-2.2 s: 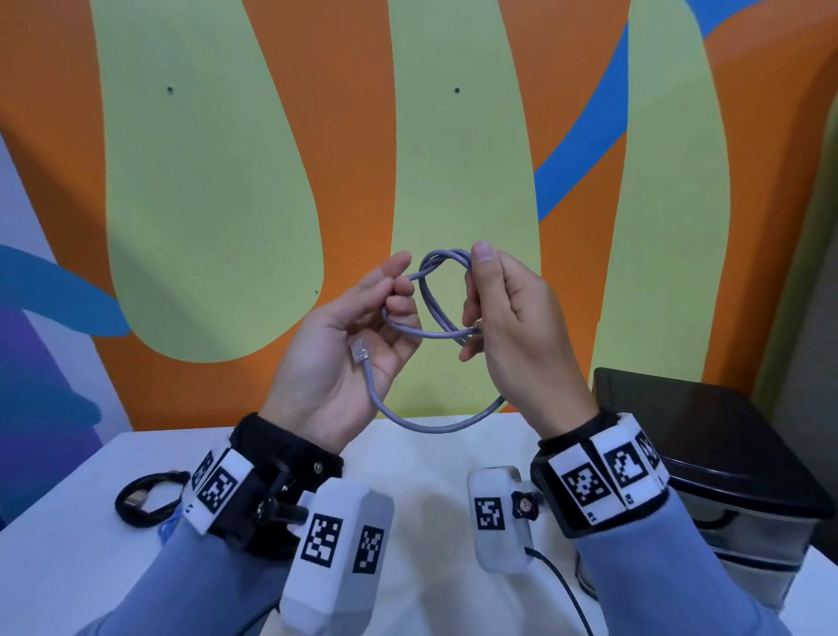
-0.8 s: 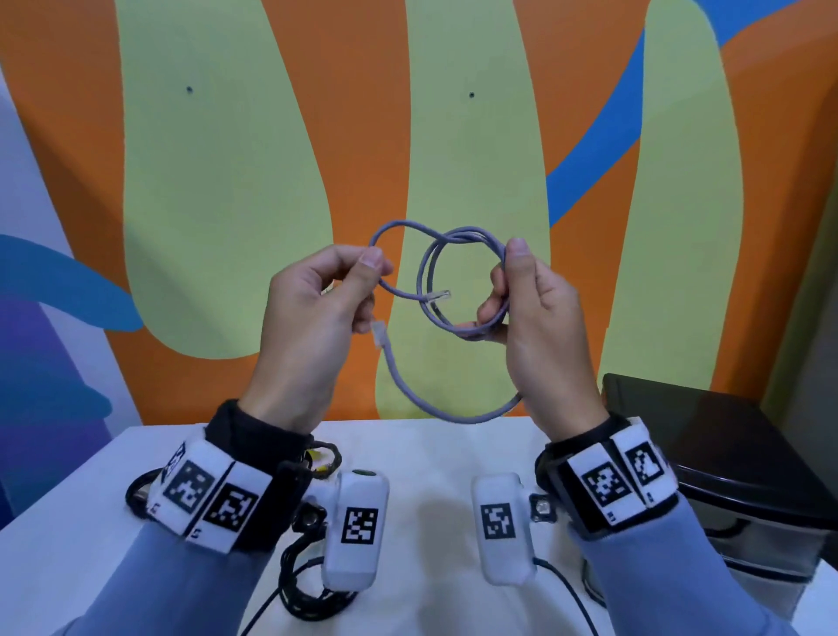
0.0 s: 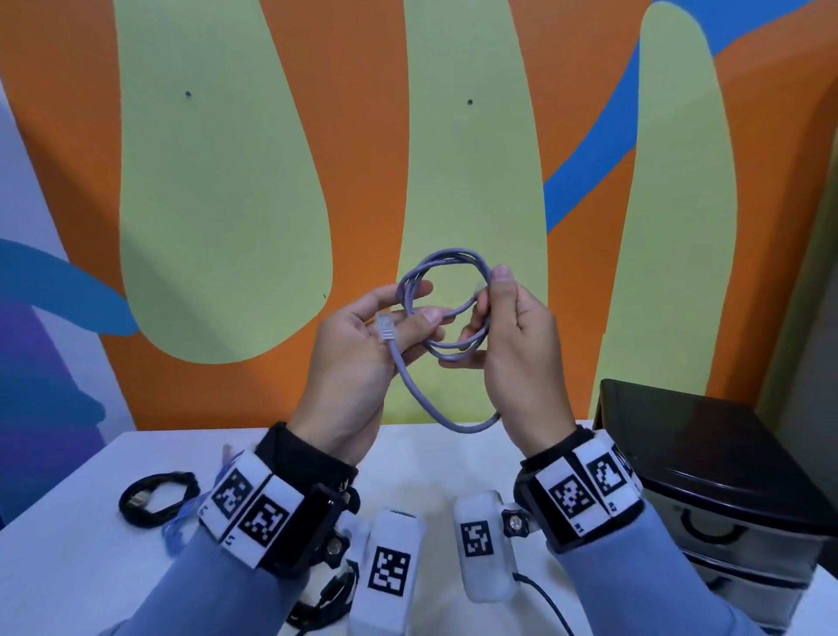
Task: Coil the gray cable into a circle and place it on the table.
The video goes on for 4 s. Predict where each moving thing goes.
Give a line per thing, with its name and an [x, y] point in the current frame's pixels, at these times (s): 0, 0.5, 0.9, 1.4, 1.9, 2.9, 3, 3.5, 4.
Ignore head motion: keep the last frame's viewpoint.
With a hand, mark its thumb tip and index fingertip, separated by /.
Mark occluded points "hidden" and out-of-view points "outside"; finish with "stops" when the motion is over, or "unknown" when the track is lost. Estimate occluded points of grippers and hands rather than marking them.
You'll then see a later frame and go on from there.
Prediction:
gray network cable: [445, 312] [449, 312] [456, 310] [515, 290] [484, 304] [439, 331] [429, 335] [396, 299] [459, 269]
left hand: [434, 312]/[428, 291] [431, 318]/[422, 277] [450, 335]/[420, 267] [439, 315]/[461, 312] [354, 282]/[356, 279] [407, 306]/[422, 281] [400, 301]/[412, 285] [349, 294]/[378, 295] [385, 311]/[389, 286]
right hand: [504, 267]/[476, 320] [503, 266]/[480, 311] [508, 258]/[485, 291] [580, 252]/[548, 279] [534, 253]/[522, 289] [456, 267]/[425, 296] [441, 276]/[417, 275] [426, 301]/[411, 309] [507, 264]/[491, 278]

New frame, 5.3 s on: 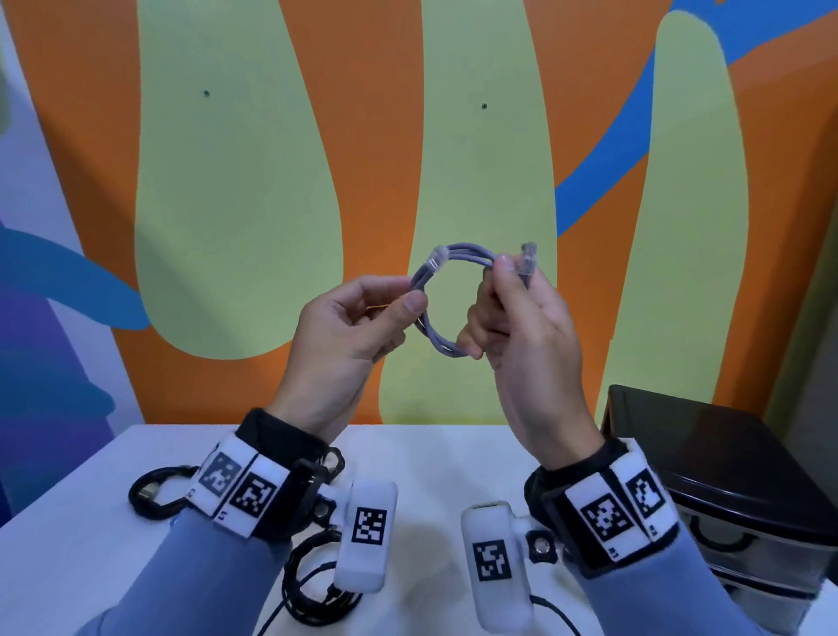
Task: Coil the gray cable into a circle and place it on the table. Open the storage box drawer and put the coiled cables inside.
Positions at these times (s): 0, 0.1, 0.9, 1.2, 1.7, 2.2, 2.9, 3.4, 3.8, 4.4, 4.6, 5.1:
gray network cable: [458, 298] [463, 299] [457, 321] [450, 325] [458, 336] [457, 442] [436, 530] [434, 598] stops
black three-drawer storage box: [728, 498] [728, 498] [728, 498] [728, 498] [728, 498] [728, 498] [676, 539] [579, 487] [557, 457] stops
translucent drawer with black handle: [733, 539] [733, 539] [733, 539] [733, 539] [733, 539] [733, 539] [733, 539] [607, 517] [591, 480] [605, 596] [618, 617] outside
left hand: [418, 302]/[415, 290] [414, 301]/[413, 293] [391, 283]/[390, 269] [381, 271]/[375, 256] [423, 298]/[425, 281] [422, 390]/[428, 390] [431, 472]/[421, 459] [565, 548]/[569, 491] [517, 524]/[547, 456] [547, 580]/[550, 532] [556, 609]/[554, 550] outside/[557, 566]
right hand: [499, 267]/[496, 303] [503, 264]/[502, 300] [501, 281]/[481, 296] [497, 305]/[482, 312] [498, 307]/[485, 320] [547, 366]/[539, 371] [608, 449]/[595, 426] [559, 434]/[536, 405] [552, 415]/[527, 397] [568, 415]/[550, 405] stops

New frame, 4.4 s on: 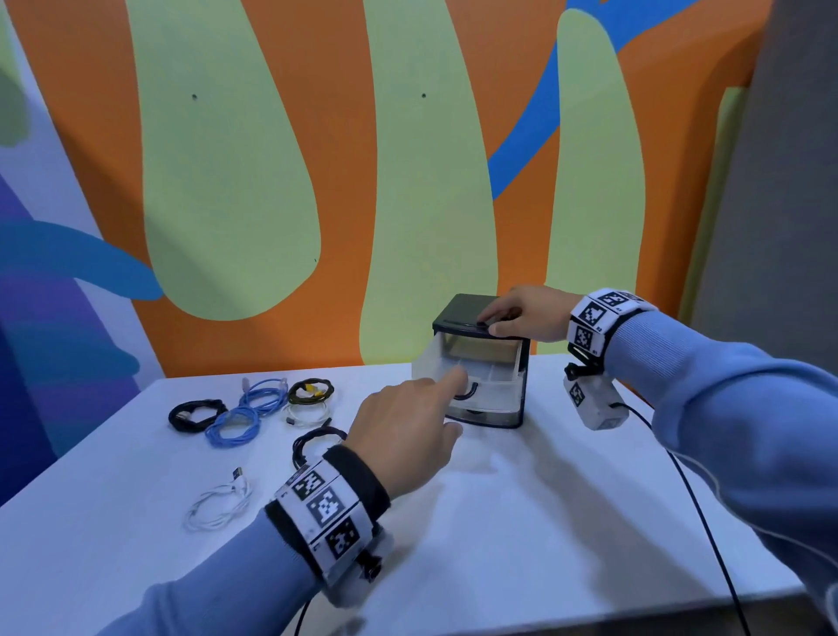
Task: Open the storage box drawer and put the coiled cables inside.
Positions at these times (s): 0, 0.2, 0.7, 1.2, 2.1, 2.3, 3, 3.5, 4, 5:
gray network cable: [379, 404] [379, 404] [379, 404] [379, 404] hidden hidden hidden [405, 372] stops
translucent drawer with black handle: [465, 383] [466, 385] [463, 389] [458, 390] [448, 390] stops
left hand: [460, 415]/[462, 387] [462, 424]/[462, 394] [457, 439]/[459, 397] unknown

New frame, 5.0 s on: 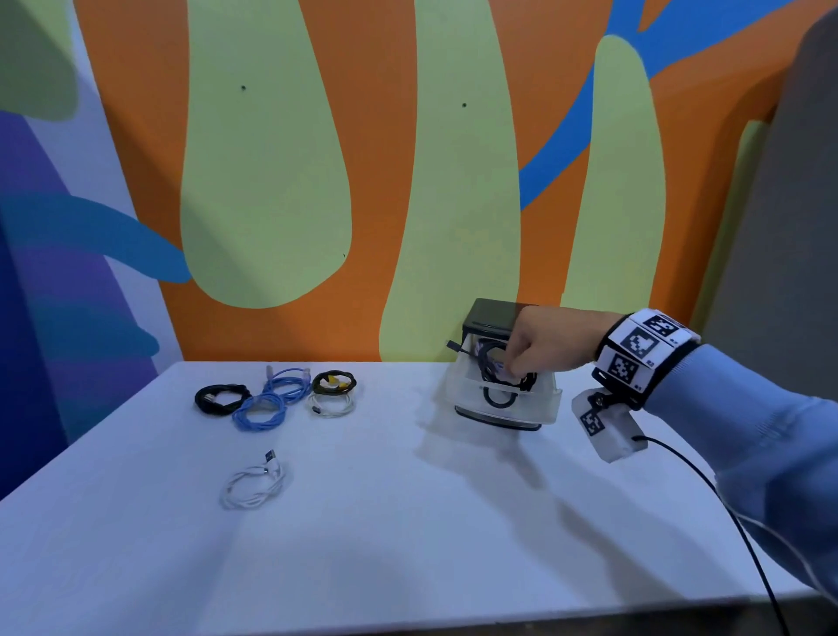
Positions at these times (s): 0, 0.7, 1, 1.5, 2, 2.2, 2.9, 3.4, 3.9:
coiled white USB cable: [254, 484] [254, 484] [254, 484] [254, 484] [359, 430] [395, 411] [498, 358] hidden hidden
translucent drawer with black handle: [501, 389] [501, 389] [501, 389] [501, 389] [501, 389] [501, 389] [501, 389] [539, 378] [523, 379]

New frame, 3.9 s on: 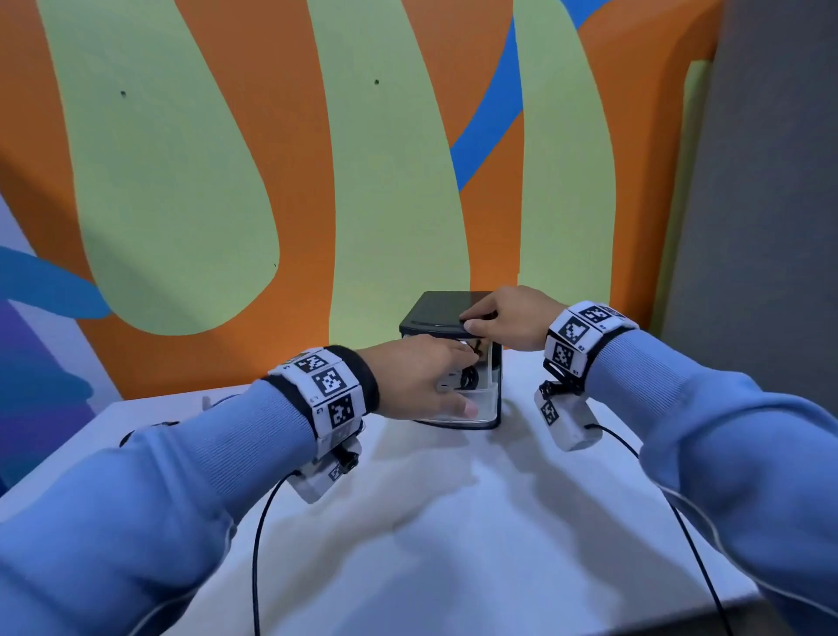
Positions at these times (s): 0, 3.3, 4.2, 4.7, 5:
translucent drawer with black handle: [461, 383] [430, 352] stops

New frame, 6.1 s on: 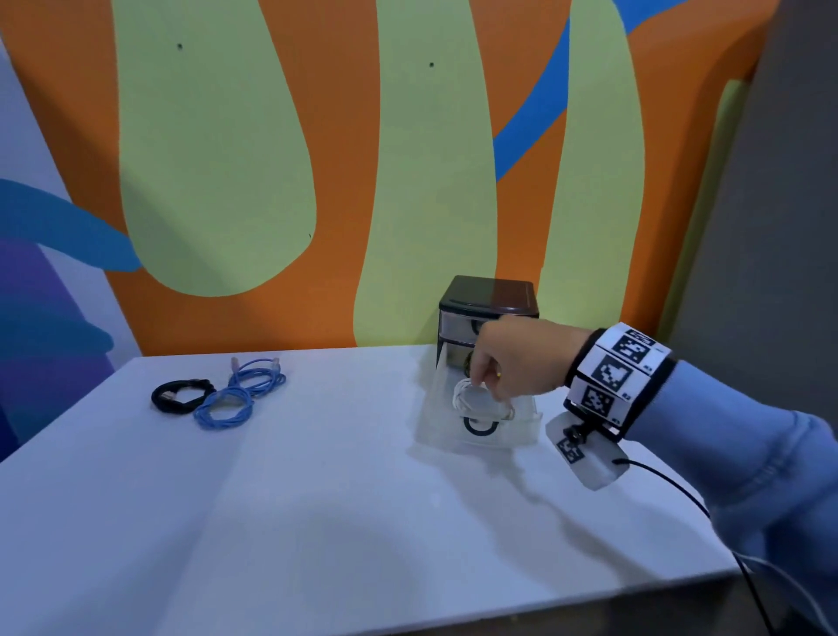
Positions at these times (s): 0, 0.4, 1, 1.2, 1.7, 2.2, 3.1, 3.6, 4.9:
coiled blue network cable: [224, 408] [224, 408] hidden hidden hidden [506, 354] [506, 354] [506, 354] hidden
translucent drawer with black handle: [462, 328] [462, 328] [462, 328] [462, 328] [462, 328] [462, 328] [462, 328] [480, 324] [490, 324]
translucent drawer with black handle: [481, 410] [481, 410] [481, 410] [481, 410] [481, 410] [481, 410] [507, 360] stops

